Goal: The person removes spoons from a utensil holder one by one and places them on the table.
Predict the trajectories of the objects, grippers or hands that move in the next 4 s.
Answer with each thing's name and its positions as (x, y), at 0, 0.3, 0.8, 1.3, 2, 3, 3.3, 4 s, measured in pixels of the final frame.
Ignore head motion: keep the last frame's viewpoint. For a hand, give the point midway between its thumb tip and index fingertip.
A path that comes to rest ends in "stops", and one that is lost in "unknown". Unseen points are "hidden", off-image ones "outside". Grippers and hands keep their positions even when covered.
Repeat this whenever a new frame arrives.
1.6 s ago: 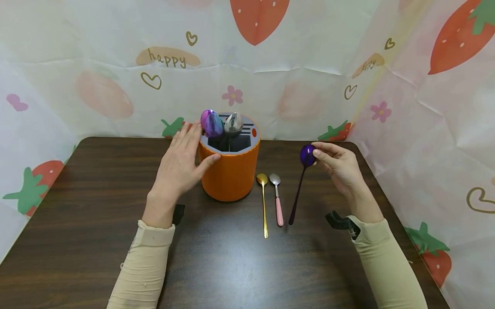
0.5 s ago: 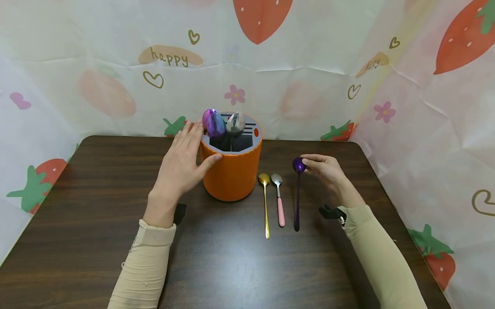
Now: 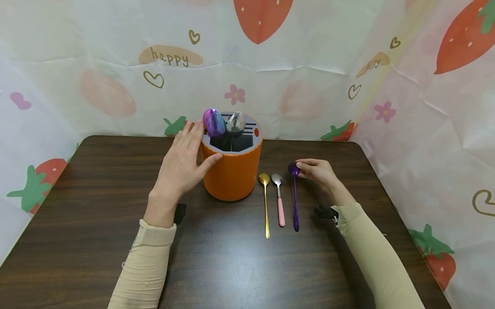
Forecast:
right hand: (291, 163) (289, 165) (287, 166) (288, 167) (292, 154) (266, 122) (253, 120) (239, 124)

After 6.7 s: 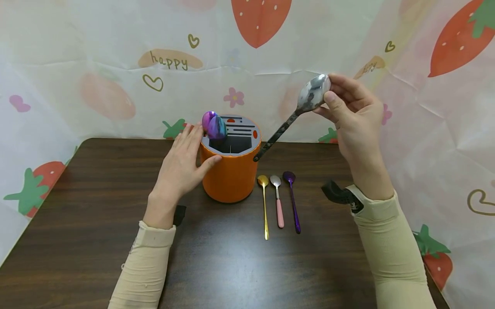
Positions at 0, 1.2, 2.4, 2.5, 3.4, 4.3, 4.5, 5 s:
silver spoon with marbled handle: (294, 116) (315, 170) (311, 194) (310, 196) (308, 200) stops
right hand: (317, 91) (319, 140) (305, 163) (304, 165) (301, 170) (303, 167) (302, 159) (289, 135)

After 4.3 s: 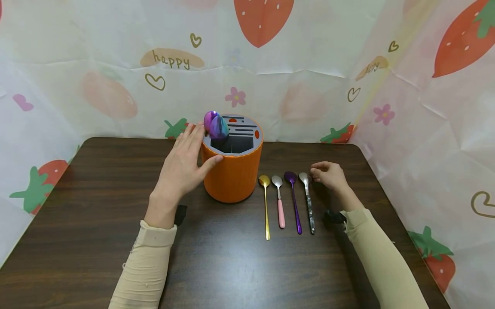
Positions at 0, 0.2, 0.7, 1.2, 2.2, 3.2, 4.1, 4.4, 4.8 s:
iridescent spoon with ornate handle: (220, 130) (220, 130) (220, 130) (220, 130) (218, 130) (218, 131) (225, 129) (230, 127) (240, 120)
right hand: (304, 167) (304, 159) (291, 135) (261, 122) (221, 126) (220, 128) (229, 118) (237, 111) (254, 101)

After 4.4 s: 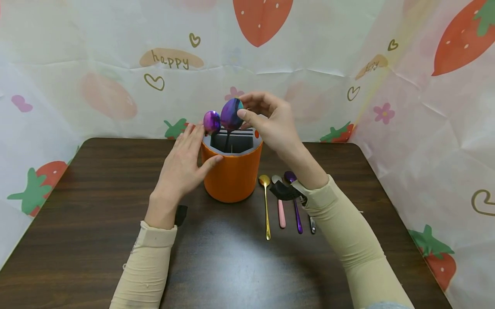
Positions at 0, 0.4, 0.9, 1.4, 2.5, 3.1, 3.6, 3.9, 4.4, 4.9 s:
iridescent spoon with ornate handle: (230, 127) (240, 119) (270, 105) (303, 106) (333, 152) (336, 176) (333, 187) (331, 191) (329, 197) (326, 198)
right hand: (236, 111) (253, 100) (287, 88) (320, 88) (340, 131) (333, 150) (326, 159) (323, 162) (320, 167) (315, 169)

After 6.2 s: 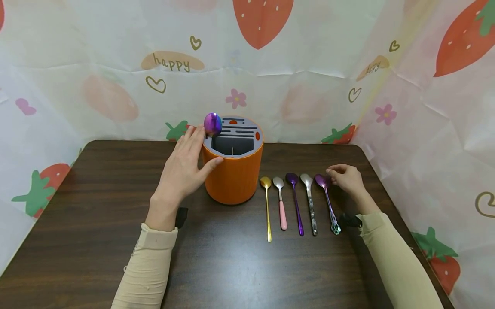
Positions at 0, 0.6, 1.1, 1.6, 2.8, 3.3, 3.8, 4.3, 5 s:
magenta spoon with blue handle: (213, 128) (213, 128) (213, 128) (213, 128) (213, 128) (213, 129) (222, 126) (232, 120) (262, 104)
right hand: (319, 168) (305, 135) (272, 119) (239, 120) (214, 122) (216, 123) (225, 114) (239, 104) (277, 86)

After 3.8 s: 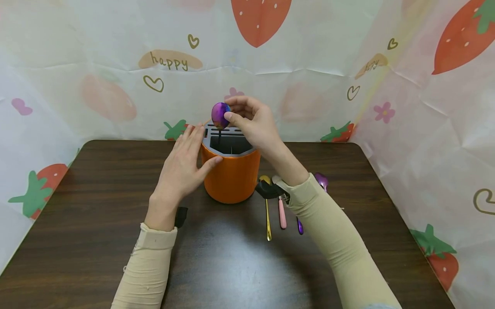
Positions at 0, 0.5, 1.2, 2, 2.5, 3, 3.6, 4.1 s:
magenta spoon with blue handle: (220, 125) (231, 118) (261, 102) (304, 101) (309, 122) (315, 147) (332, 170) (345, 189)
right hand: (224, 113) (238, 103) (276, 85) (323, 80) (321, 101) (321, 122) (328, 140) (334, 158)

